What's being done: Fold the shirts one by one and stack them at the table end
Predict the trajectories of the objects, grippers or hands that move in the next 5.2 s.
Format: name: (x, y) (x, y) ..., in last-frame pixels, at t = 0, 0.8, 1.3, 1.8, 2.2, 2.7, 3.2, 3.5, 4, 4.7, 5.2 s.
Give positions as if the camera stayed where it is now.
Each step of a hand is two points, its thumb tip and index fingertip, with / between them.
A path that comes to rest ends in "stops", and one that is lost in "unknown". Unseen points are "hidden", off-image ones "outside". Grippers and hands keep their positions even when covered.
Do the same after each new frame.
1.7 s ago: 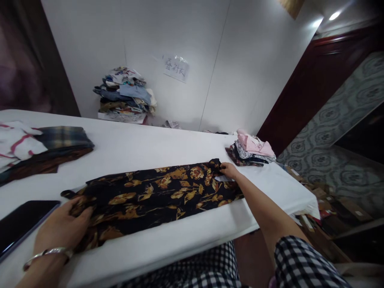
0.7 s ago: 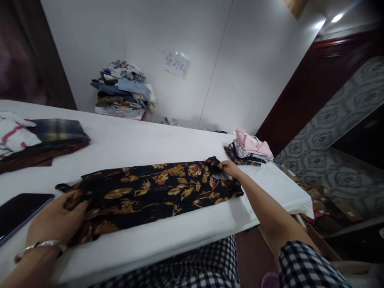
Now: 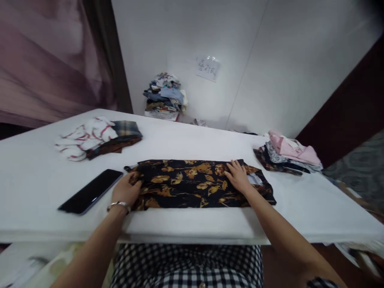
black shirt with gold floral print: (195, 183) (225, 185) (225, 188) (224, 186) (226, 188) (224, 187) (225, 185) (227, 182) (225, 182) (222, 186) (223, 185)
left hand: (141, 179)/(139, 174) (196, 170)/(200, 161) (194, 171)/(192, 165) (210, 191)/(205, 179) (221, 191)/(221, 182) (195, 190)/(194, 185) (214, 193)/(218, 184) (186, 183)/(181, 173) (187, 176)/(184, 172) (213, 172)/(210, 166) (212, 184)/(213, 176)
right hand: (225, 173)/(224, 165) (227, 175)/(225, 168) (228, 175)/(223, 170) (225, 177)/(220, 174) (225, 176)/(221, 174) (224, 177)/(221, 174) (230, 176)/(227, 170) (211, 197)/(209, 181) (200, 193)/(202, 176) (231, 178)/(221, 175) (222, 195)/(220, 184)

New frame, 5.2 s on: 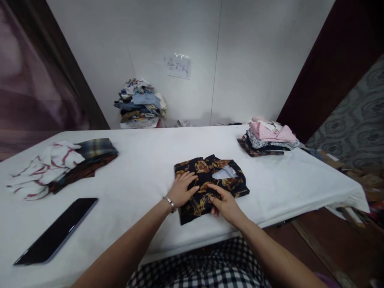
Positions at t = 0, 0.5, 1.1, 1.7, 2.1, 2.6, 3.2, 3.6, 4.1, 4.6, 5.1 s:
black shirt with gold floral print: (208, 185) (208, 188) (207, 186) (186, 175) (185, 198) (184, 197) (186, 200) (186, 199) (182, 193) (181, 192) (185, 200)
left hand: (197, 186)/(197, 178) (201, 167)/(198, 159) (206, 162)/(206, 154) (167, 190)/(161, 168) (165, 214)/(157, 188) (157, 201)/(147, 183) (157, 197)/(149, 190) (162, 183)/(160, 189) (157, 167)/(154, 169) (160, 154)/(163, 156) (158, 176)/(155, 178)
right hand: (207, 196)/(206, 184) (223, 202)/(223, 203) (212, 195)/(214, 196) (216, 196)/(215, 194) (214, 190)/(209, 177) (209, 170)/(208, 160) (211, 182)/(215, 170) (200, 170)/(202, 163) (210, 165)/(205, 157) (210, 189)/(204, 171) (214, 185)/(217, 172)

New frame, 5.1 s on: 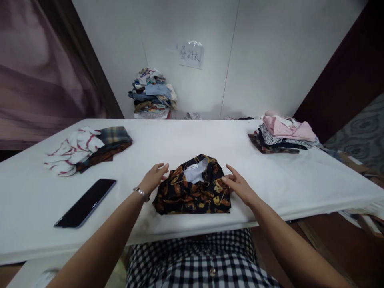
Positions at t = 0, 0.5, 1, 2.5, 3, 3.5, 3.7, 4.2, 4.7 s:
black shirt with gold floral print: (194, 189) (189, 194) (192, 192) (196, 173) stops
left hand: (169, 164)/(166, 166) (165, 197)/(162, 174) (163, 195)/(166, 189) (176, 216)/(183, 196) (167, 209)/(182, 200) (175, 191)/(181, 175) (177, 177)/(182, 177) (176, 225)/(184, 203) (161, 213)/(180, 205)
right hand: (223, 177)/(226, 165) (223, 214)/(208, 194) (225, 198)/(218, 195) (216, 219)/(208, 196) (222, 209)/(208, 202) (213, 187)/(206, 175) (212, 176)/(206, 173) (217, 223)/(207, 203) (221, 204)/(211, 204)

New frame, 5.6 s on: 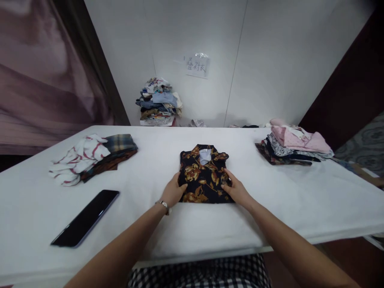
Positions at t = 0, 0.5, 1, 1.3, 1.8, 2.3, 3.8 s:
black shirt with gold floral print: (205, 178) (202, 181) (202, 181) (203, 180) (201, 164) (205, 200) (204, 203)
left hand: (186, 184)/(182, 172) (187, 174)/(174, 164) (190, 167)/(180, 164) (191, 174)/(184, 164) (190, 159)/(180, 138) (178, 227)/(179, 201) (176, 193)/(172, 185)

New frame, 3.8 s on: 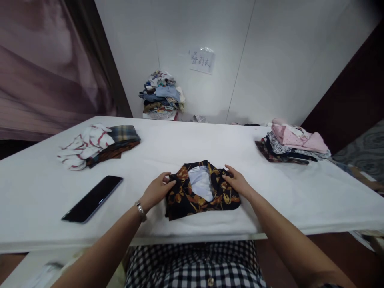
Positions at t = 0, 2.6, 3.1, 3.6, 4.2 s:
black shirt with gold floral print: (202, 192) (299, 133) (306, 136) stops
right hand: (222, 177)/(223, 165) (304, 134)/(301, 135) (302, 145)/(305, 144) (214, 182)/(211, 179) (191, 186)/(189, 178)

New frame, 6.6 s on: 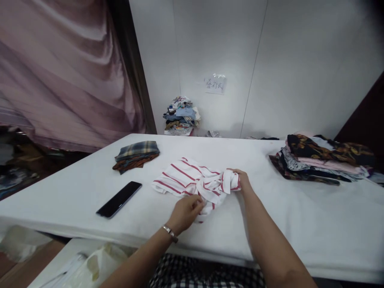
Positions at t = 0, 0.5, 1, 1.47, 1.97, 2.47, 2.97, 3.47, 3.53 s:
white shirt with red stripes: (197, 182) (197, 185) (190, 187) (223, 183) (219, 171) (209, 173) (199, 177) (200, 177) (198, 180)
left hand: (201, 199)/(200, 202) (198, 199)/(198, 200) (210, 204)/(213, 194) (195, 201)/(195, 178) (134, 130)/(135, 126) (190, 129)/(187, 125) (175, 195)/(178, 184) (177, 189)/(181, 190) (178, 193)/(183, 192)
right hand: (230, 172)/(229, 171) (229, 185)/(226, 182) (219, 205)/(217, 199) (257, 162)/(255, 152) (289, 147)/(285, 136) unknown

